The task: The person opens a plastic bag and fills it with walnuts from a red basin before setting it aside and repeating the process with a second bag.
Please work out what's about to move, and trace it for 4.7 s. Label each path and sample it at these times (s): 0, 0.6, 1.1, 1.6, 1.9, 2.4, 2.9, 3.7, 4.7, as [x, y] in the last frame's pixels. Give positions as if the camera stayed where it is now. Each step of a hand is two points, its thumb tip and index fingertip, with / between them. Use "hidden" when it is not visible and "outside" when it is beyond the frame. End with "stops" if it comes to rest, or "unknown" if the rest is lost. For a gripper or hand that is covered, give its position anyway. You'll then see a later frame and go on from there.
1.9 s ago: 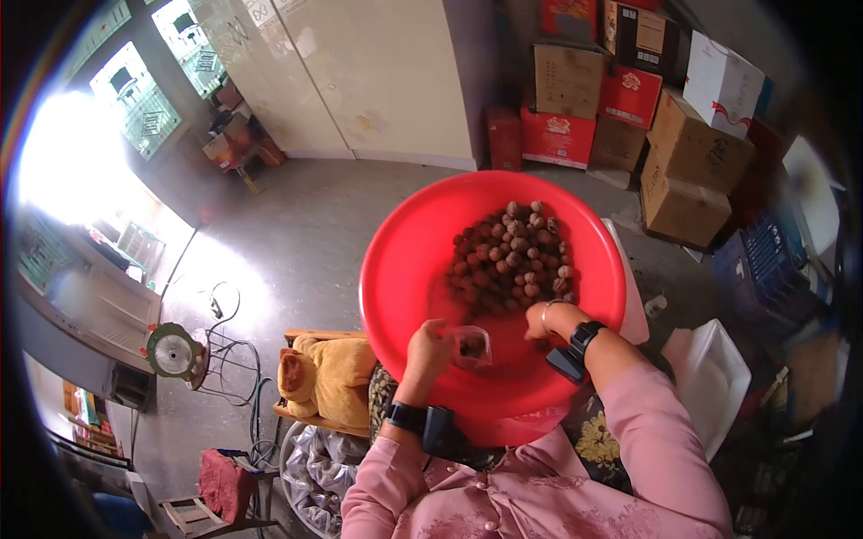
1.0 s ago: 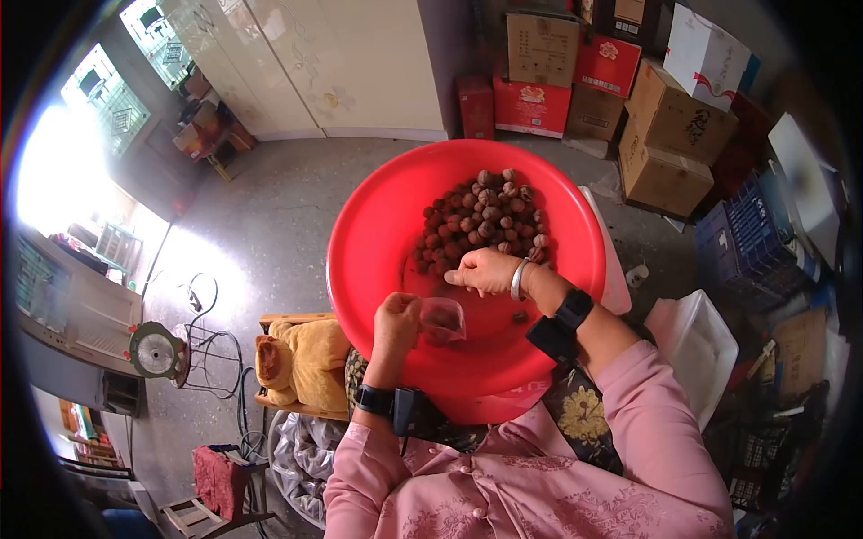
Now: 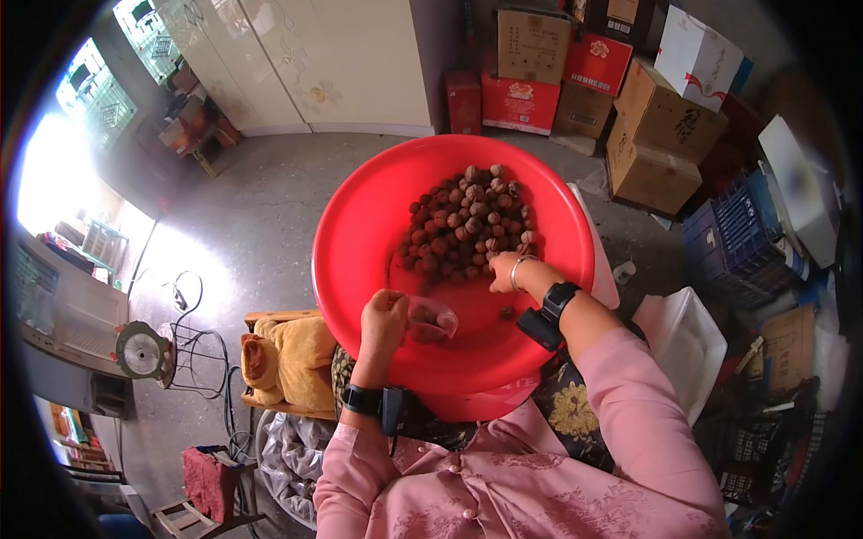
walnut: [507, 313] hidden hidden [440, 290] [439, 297] hidden hidden hidden hidden
right hand: [494, 290]/[496, 273] [513, 329]/[512, 317] [498, 335]/[507, 327] [448, 301]/[440, 289] [438, 305]/[435, 293] [429, 310]/[425, 297] [528, 260]/[521, 249] [497, 269]/[498, 259] [494, 285]/[481, 277]

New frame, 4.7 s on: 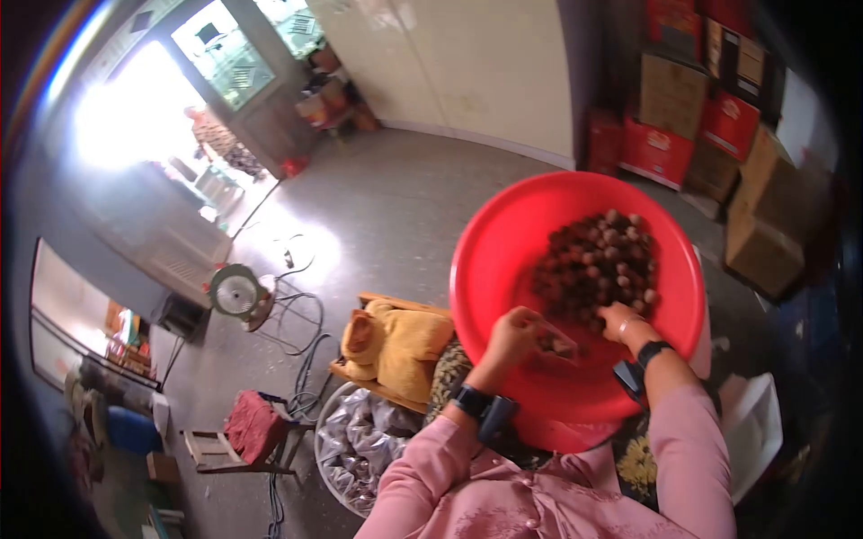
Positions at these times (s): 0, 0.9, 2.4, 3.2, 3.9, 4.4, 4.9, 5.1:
walnut: hidden [590, 321] [564, 312] hidden hidden hidden hidden hidden
left hand: [538, 323]/[540, 320] [538, 319]/[540, 318] [531, 315]/[534, 315] [530, 310]/[534, 311] [525, 317]/[534, 316] [535, 327]/[536, 335] [543, 343]/[541, 334] [543, 346]/[540, 338]
right hand: [609, 328]/[599, 317] [594, 329]/[595, 316] [564, 316]/[560, 309] [603, 344]/[595, 335] [556, 357]/[565, 336] [588, 337]/[587, 336] [582, 334]/[579, 337] [579, 333]/[579, 334]

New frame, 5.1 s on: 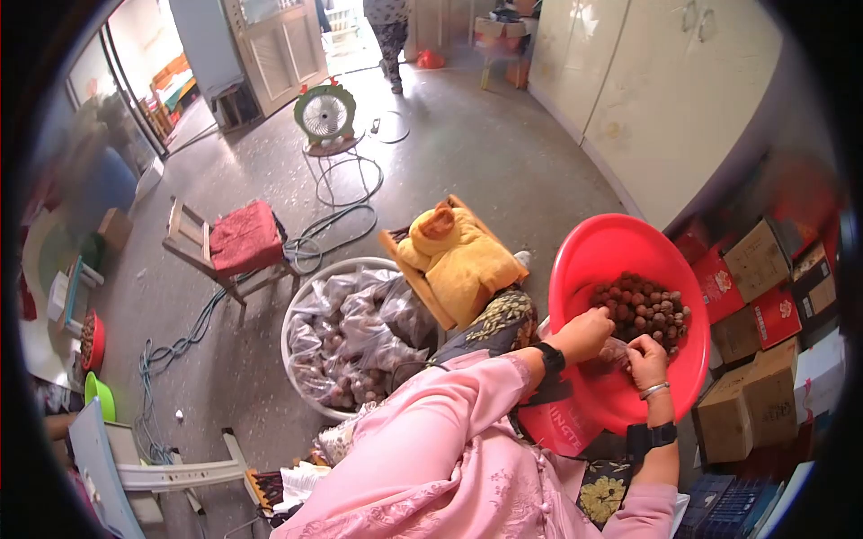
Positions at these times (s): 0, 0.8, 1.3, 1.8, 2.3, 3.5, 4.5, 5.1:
small clear plastic bag: [610, 354] [621, 316] [336, 257] [320, 309] [321, 310] hidden hidden hidden
red basin of walnuts: [628, 323] [628, 323] [628, 323] [628, 323] [628, 323] [624, 328] [606, 314] [626, 320]
left hand: [604, 340]/[605, 333] [614, 275]/[614, 272] [318, 237]/[318, 244] [329, 327]/[331, 322] [338, 337]/[339, 334] [578, 337]/[569, 278] [548, 258]/[568, 255] [596, 401]/[613, 380]
right hand: [630, 350]/[630, 350] [680, 319]/[677, 322] [675, 323]/[674, 324] [672, 340]/[672, 342] [659, 349]/[660, 351] [685, 397]/[693, 401] [692, 484]/[693, 482] [630, 531]/[628, 532]

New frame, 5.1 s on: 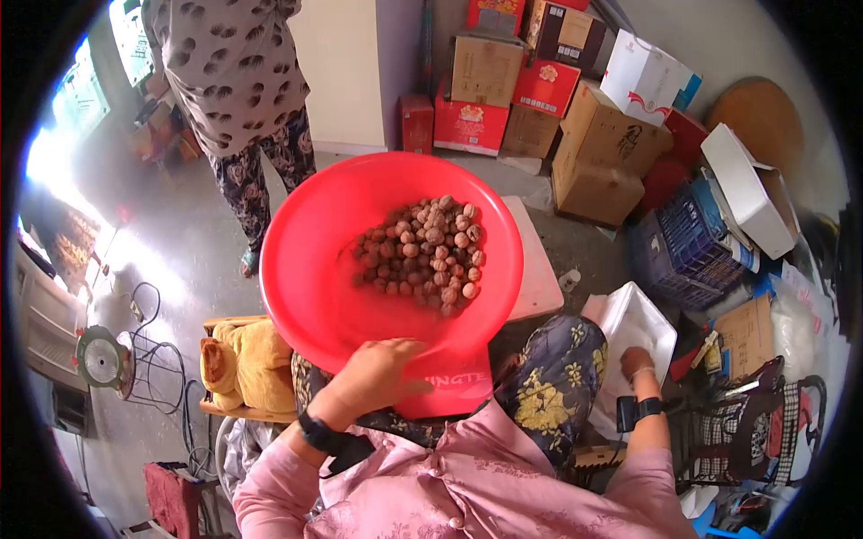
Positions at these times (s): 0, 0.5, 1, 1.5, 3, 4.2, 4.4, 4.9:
small translucent plastic bag: hidden [630, 296] [431, 280] [383, 309] stops
walnut: hidden hidden hidden hidden hidden [382, 296] [387, 302] [387, 325]
left hand: [426, 382]/[420, 347] [422, 383]/[431, 354] [403, 306]/[399, 288] [375, 310]/[368, 314] [351, 302]/[357, 293] [361, 297]/[362, 286] stops
right hand: [625, 360]/[624, 361] [646, 268]/[647, 273] [427, 237]/[431, 246] [371, 293]/[378, 300] [444, 265]/[443, 258] [386, 302]/[380, 288] [390, 306]/[382, 289] [453, 283]/[452, 275]

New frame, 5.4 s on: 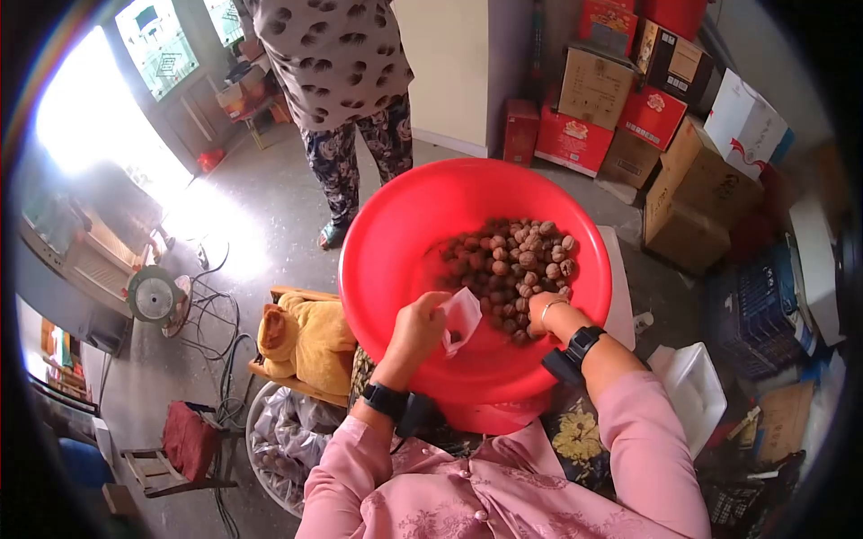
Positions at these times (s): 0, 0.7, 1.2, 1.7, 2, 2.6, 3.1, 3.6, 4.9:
walnut: hidden hidden [495, 283] [487, 296] [487, 294] [458, 315] [454, 325] [455, 326] hidden
right hand: [540, 329]/[539, 318] [538, 340]/[541, 332] [503, 290]/[497, 282] [485, 291]/[480, 289] [484, 295]/[481, 289] [476, 290]/[476, 288] [521, 330]/[514, 322] [530, 357]/[521, 350] [475, 291]/[470, 291]

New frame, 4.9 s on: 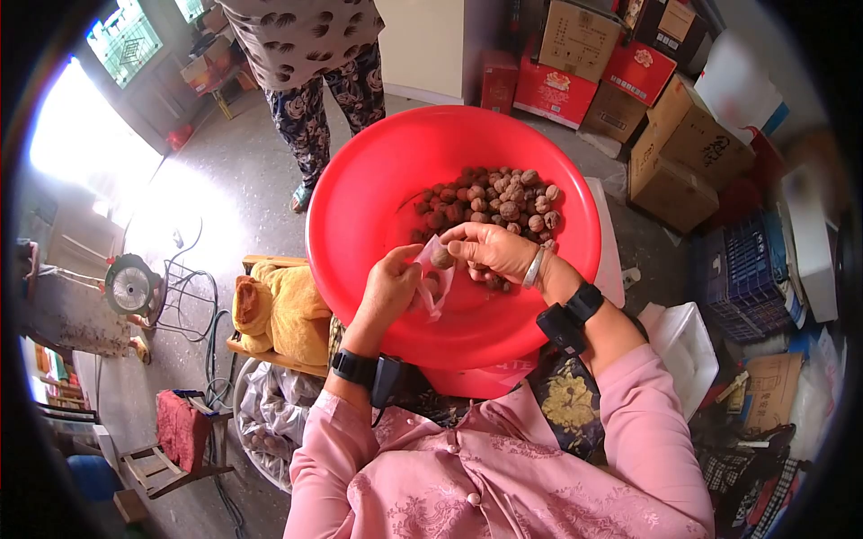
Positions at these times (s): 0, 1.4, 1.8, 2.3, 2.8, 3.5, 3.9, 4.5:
walnut: [442, 257] [435, 276] hidden hidden hidden hidden hidden hidden
walnut: hidden hidden hidden hidden hidden [490, 219] [445, 247] [438, 287]
right hand: [452, 246]/[446, 247] [543, 217]/[553, 201] [545, 218]/[553, 203] [540, 220]/[538, 203] [537, 215]/[539, 208] [494, 222]/[486, 217] [451, 248]/[446, 240] [467, 243]/[464, 230]

